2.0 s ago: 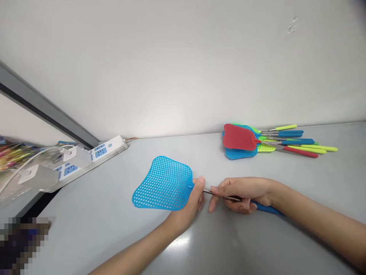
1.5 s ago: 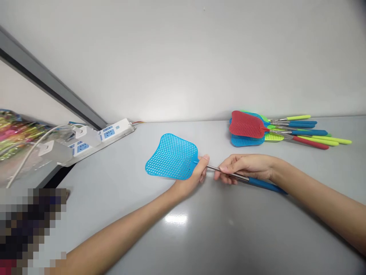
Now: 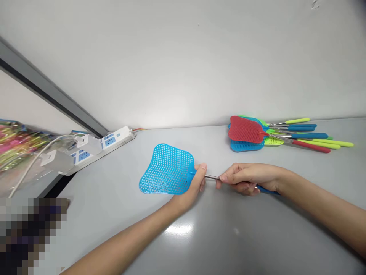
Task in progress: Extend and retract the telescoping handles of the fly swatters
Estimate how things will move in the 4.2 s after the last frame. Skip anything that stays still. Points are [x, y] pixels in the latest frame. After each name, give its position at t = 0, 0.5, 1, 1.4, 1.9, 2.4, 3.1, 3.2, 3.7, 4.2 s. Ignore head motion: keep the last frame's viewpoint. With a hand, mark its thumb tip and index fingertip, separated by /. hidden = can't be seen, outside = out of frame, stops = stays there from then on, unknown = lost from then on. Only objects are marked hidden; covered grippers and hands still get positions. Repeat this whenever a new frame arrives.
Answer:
blue telescoping fly swatter: [193, 173] [193, 167] [184, 162] [182, 163] [185, 165] [183, 165] [185, 164] [185, 164] [187, 164] [179, 162]
left hand: [205, 165]/[202, 187] [215, 170]/[208, 191] [199, 163]/[199, 184] [195, 162]/[195, 184] [196, 163]/[196, 183] [195, 163]/[198, 181] [192, 161]/[199, 179] [186, 159]/[197, 177] [193, 159]/[202, 175] [217, 172]/[214, 190]
right hand: [224, 179]/[219, 192] [222, 173]/[219, 194] [219, 175]/[223, 187] [218, 174]/[225, 187] [225, 171]/[233, 184] [229, 168]/[237, 181] [232, 169]/[241, 181] [231, 169]/[241, 181] [233, 170]/[245, 180] [227, 171]/[239, 183]

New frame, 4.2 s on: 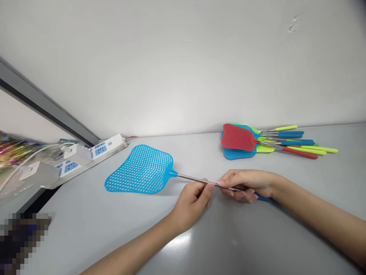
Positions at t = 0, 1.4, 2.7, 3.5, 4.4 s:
blue telescoping fly swatter: [172, 173] [161, 185] [157, 182] [156, 182] [153, 180]
left hand: [211, 183]/[208, 202] [210, 180]/[210, 211] [203, 178]/[194, 200] [201, 179]/[191, 199] [199, 175]/[189, 199]
right hand: [220, 182]/[233, 194] [213, 191]/[226, 206] [220, 188]/[232, 202] [222, 188]/[235, 200] [225, 185]/[239, 197]

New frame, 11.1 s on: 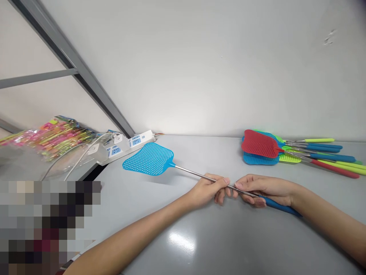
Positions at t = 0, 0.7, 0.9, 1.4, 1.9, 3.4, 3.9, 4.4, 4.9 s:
left hand: [229, 178]/[231, 196] [230, 178]/[231, 196] [230, 178]/[232, 196] [230, 178]/[229, 198] [230, 180]/[219, 200] [227, 179]/[227, 197] [226, 177]/[224, 196] [225, 176]/[216, 197] [226, 176]/[213, 187]
right hand: [237, 185]/[237, 197] [238, 184]/[237, 197] [238, 184]/[238, 197] [239, 183]/[240, 198] [238, 185]/[241, 200] [238, 185]/[240, 198] [238, 183]/[236, 198] [238, 189]/[241, 202] [239, 183]/[249, 197]

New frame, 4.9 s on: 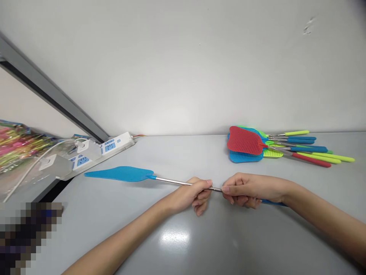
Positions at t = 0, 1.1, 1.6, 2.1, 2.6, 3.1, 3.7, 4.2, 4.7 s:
blue telescoping fly swatter: [151, 177] [146, 173] [145, 169] [142, 166] [141, 162] [127, 161] [130, 157] [129, 164] [130, 162]
left hand: [212, 182]/[198, 197] [202, 175]/[186, 186] [195, 169]/[179, 180] [189, 166]/[173, 178] [187, 163]/[174, 176] [201, 166]/[196, 186] [219, 170]/[223, 190] [218, 176]/[227, 195] [218, 176]/[223, 194]
right hand: [226, 190]/[237, 204] [231, 183]/[240, 196] [237, 178]/[246, 190] [239, 176]/[247, 187] [238, 174]/[245, 186] [230, 179]/[233, 192] [227, 178]/[229, 191] [229, 183]/[233, 195] [229, 181]/[232, 195]

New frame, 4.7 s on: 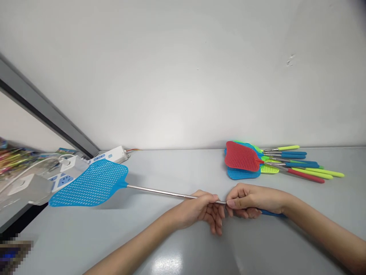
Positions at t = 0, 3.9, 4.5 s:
right hand: [231, 203]/[234, 219] [237, 207]/[243, 218] [234, 198]/[239, 214]

